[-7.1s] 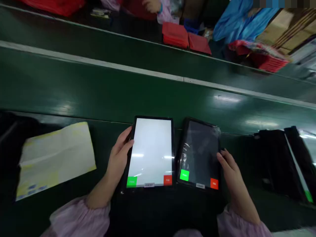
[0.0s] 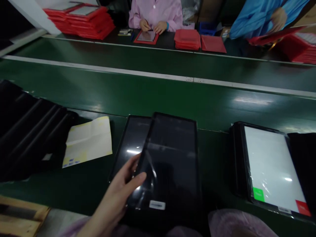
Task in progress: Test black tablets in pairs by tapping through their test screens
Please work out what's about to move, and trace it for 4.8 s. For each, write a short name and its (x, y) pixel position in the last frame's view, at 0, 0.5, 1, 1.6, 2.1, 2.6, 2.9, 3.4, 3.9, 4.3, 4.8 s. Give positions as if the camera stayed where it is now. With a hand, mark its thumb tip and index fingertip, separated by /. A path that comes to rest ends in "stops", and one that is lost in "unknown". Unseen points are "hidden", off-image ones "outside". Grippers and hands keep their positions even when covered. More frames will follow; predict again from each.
black tablet: (131, 146) (131, 146) (131, 146) (131, 146) (131, 146) (145, 141) (148, 140) (148, 136) stops
black tablet: (168, 165) (185, 156) (185, 156) (185, 156) (185, 156) (188, 148) (191, 143) (189, 140) stops
left hand: (146, 167)/(139, 154) (167, 165)/(169, 149) (163, 125)/(164, 118) (164, 124)/(163, 118) (123, 129)/(123, 123) (124, 136)/(126, 130) (133, 138)/(129, 126) (129, 123)/(129, 118) (126, 138)/(128, 129) (132, 144)/(128, 129) (144, 154)/(128, 133)

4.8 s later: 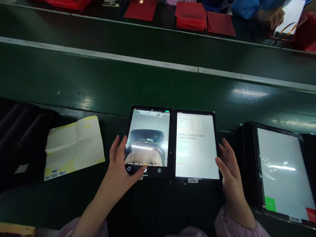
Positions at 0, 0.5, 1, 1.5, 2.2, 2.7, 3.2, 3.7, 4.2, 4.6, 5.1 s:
left hand: (143, 160)/(124, 135) (143, 158)/(122, 135) (134, 151)/(116, 133) (142, 152)/(120, 131) (138, 144)/(117, 127) (141, 143)/(121, 125) (128, 137)/(118, 124) (130, 137)/(120, 126) (134, 139)/(123, 126) (143, 165)/(122, 134) (129, 155)/(120, 135)
right hand: (215, 155)/(221, 139) (214, 155)/(219, 140) (214, 154)/(218, 140) (214, 154)/(218, 139) (213, 154)/(217, 140) (213, 154)/(217, 140) (228, 154)/(240, 148) (230, 156)/(238, 150) (226, 155)/(235, 149) (212, 171)/(204, 171) (207, 168)/(199, 165)

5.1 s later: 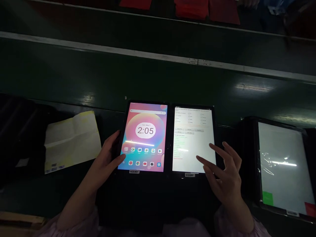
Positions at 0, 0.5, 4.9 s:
left hand: (125, 150)/(118, 130) (123, 157)/(120, 131) (113, 136)/(104, 151)
right hand: (204, 162)/(196, 160) (185, 172)/(178, 169) (211, 137)/(201, 132)

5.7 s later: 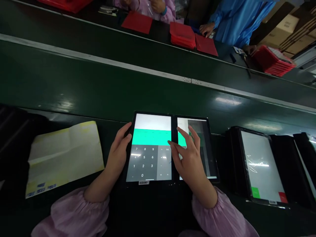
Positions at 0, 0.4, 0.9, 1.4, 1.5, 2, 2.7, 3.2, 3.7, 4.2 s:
left hand: (129, 132)/(130, 124) (129, 135)/(129, 123) (133, 144)/(132, 124) (134, 144)/(132, 124) (134, 144)/(132, 125) (134, 142)/(131, 125) (135, 124)/(133, 113) (134, 122)/(133, 112) (134, 123)/(133, 112) (134, 125)/(134, 111)
right hand: (173, 144)/(165, 141) (169, 140)/(163, 141) (158, 148)/(151, 149) (168, 139)/(162, 140) (165, 140)/(158, 138) (172, 138)/(164, 136) (215, 136)/(211, 131) (218, 141)/(209, 137) (185, 151)/(179, 144) (209, 137)/(199, 135)

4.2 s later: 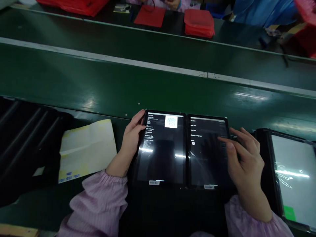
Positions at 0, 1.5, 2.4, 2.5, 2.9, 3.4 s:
black tablet: (162, 148) (162, 148) (162, 151) (162, 152) (162, 151) (147, 150)
black tablet: (209, 151) (209, 151) (212, 154) (215, 155) (232, 159) (180, 152)
left hand: (145, 125)/(146, 111) (145, 116)/(145, 108) (144, 130)/(144, 118) (142, 130)/(142, 118) (140, 128)/(144, 118) (139, 130)/(146, 123)
right hand: (228, 142)/(216, 138) (211, 139)/(201, 136) (239, 151)/(225, 143) (244, 151)/(227, 143) (257, 153)/(248, 145) (199, 144)/(200, 136)

